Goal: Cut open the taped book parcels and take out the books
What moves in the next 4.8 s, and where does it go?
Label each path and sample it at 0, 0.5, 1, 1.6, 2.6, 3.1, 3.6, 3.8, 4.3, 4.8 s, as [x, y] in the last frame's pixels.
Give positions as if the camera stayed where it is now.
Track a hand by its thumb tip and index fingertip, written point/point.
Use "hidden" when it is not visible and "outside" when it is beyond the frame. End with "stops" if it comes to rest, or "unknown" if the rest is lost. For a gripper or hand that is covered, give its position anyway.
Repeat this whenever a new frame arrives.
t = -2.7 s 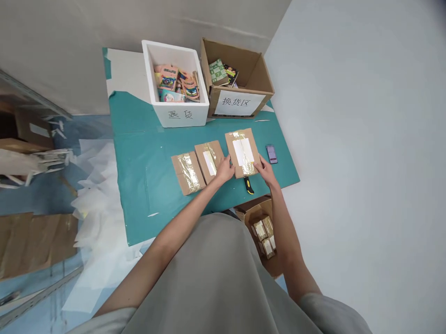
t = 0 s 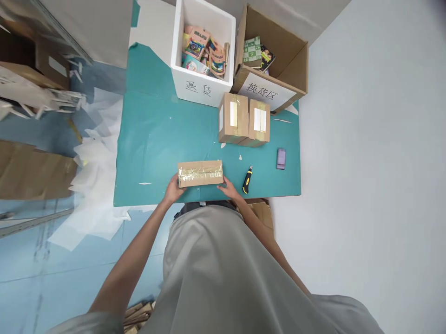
narrow taped cardboard parcel: [201, 173] [201, 174] [203, 177] [213, 179] [213, 173] [213, 173] [213, 170] [216, 172] [215, 173] [229, 174]
left hand: [185, 186]/[183, 173] [183, 181]/[179, 175] [178, 185]/[179, 179] [191, 177]/[190, 176] [193, 186]/[193, 179] [189, 177]/[190, 178] [192, 186]/[191, 181] [193, 176]/[192, 175] [193, 173]/[190, 170] [234, 192]/[235, 183]
right hand: [213, 184]/[217, 172] [219, 182]/[221, 175] [221, 189]/[221, 182] [231, 178]/[229, 177] [225, 182]/[226, 179] [231, 177]/[229, 184] [227, 183]/[227, 182] [234, 174]/[232, 175] [232, 171]/[230, 174] [247, 172]/[241, 178]

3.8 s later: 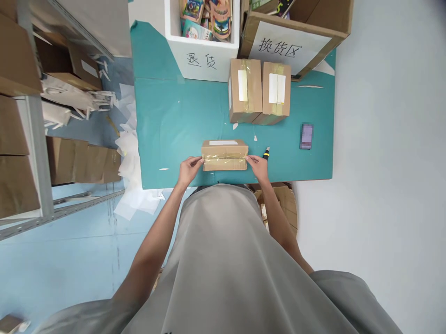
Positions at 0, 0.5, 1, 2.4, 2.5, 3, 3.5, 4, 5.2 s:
narrow taped cardboard parcel: [224, 155] [223, 156] [237, 156] [204, 155] [205, 155] [226, 154] [224, 154] [221, 153] [222, 150]
left hand: [203, 160]/[203, 159] [204, 158]/[202, 154] [244, 176]/[245, 166] unknown
right hand: [246, 157]/[245, 158] [245, 154]/[243, 157] [262, 154]/[256, 160] [188, 175]/[190, 163] [199, 171]/[202, 161] [245, 158]/[244, 160] [242, 165]/[242, 168] [243, 156]/[242, 155] [270, 130]/[286, 130]

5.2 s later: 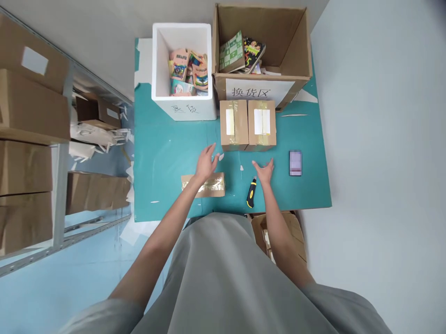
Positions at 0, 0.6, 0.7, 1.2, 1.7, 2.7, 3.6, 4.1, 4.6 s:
narrow taped cardboard parcel: [204, 185] [204, 185] [204, 185] [204, 185] [205, 184] [206, 184] [197, 184] [215, 191] [212, 192]
black and yellow utility knife: [252, 193] [243, 187] [237, 181] [192, 190] [190, 188] hidden [221, 196] [230, 191] [215, 203]
left hand: [219, 155]/[215, 145] [186, 191]/[182, 177] [186, 192]/[187, 179] [188, 192]/[189, 179] [188, 192]/[190, 179] [189, 191]/[189, 178] [177, 187]/[175, 177] unknown
right hand: [253, 162]/[271, 159] [241, 186]/[243, 183] [235, 182]/[237, 181] [192, 192]/[198, 186] [192, 190]/[198, 186] unknown

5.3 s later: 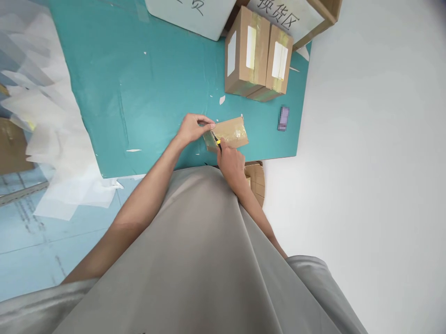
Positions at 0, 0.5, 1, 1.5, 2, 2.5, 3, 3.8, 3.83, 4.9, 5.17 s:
black and yellow utility knife: [219, 144] [222, 158] [253, 144] [246, 151] [246, 150] [245, 156] [248, 147] [244, 145] [242, 144] [242, 137] [223, 137]
left hand: [217, 128]/[215, 126] [215, 127]/[216, 126] [221, 126]/[218, 121] [231, 133]/[222, 121] [231, 134]/[221, 122] [231, 134]/[220, 122] [229, 135]/[218, 123] [221, 136]/[208, 120] [219, 136]/[204, 119] [214, 140]/[206, 130] [213, 142]/[207, 131]
right hand: [220, 149]/[222, 140] [223, 165]/[225, 156] [252, 140]/[249, 140] [246, 149]/[242, 144] [247, 150]/[244, 143] [247, 159]/[244, 153] [249, 150]/[249, 139] [244, 142]/[239, 144] [242, 141]/[237, 143] [244, 139]/[242, 135] [227, 140]/[225, 138]

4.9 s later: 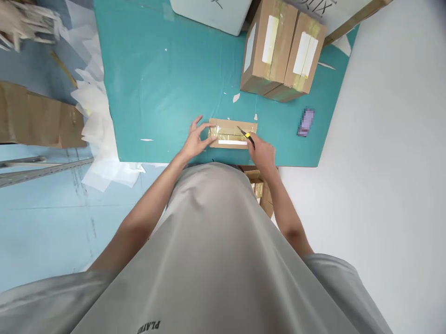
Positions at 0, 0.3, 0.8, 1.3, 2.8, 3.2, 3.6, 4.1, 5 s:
narrow taped cardboard parcel: [232, 134] [231, 133] [231, 133] [231, 133] [218, 134] [235, 136] stops
black and yellow utility knife: [249, 137] [227, 136] [223, 135] [233, 134] [248, 147] [261, 137] [262, 140] [231, 143] [228, 157]
left hand: [217, 138]/[212, 127] [217, 139]/[214, 128] [215, 139]/[214, 128] [212, 139]/[214, 127] [192, 129]/[188, 125] [218, 143]/[217, 124] [225, 126]/[223, 124] [223, 125]/[221, 123] [220, 124]/[221, 123]
right hand: [249, 140]/[249, 135] [230, 139]/[231, 137] [229, 136]/[225, 135] [235, 136]/[233, 139] [241, 144]/[241, 147] [253, 139]/[255, 141] [258, 139]/[263, 134] [229, 147]/[231, 137] [230, 162]/[230, 153]

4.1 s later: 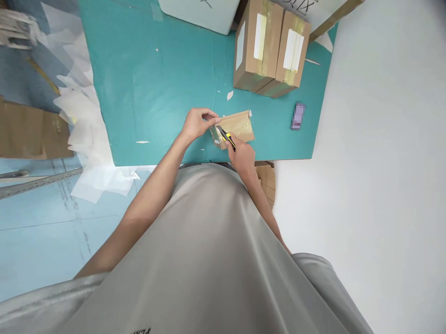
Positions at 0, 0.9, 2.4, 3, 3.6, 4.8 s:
black and yellow utility knife: [229, 138] [228, 152] [251, 133] [256, 139] stops
left hand: [220, 121]/[218, 120] [218, 120]/[218, 120] [227, 150]/[219, 134] [244, 150]/[240, 123] [250, 139]/[250, 128] [246, 140]/[246, 131]
right hand: [228, 142]/[228, 133] [231, 156]/[229, 148] [250, 136]/[250, 130] [254, 139]/[253, 134] [256, 141]/[253, 137] [256, 144]/[252, 142]

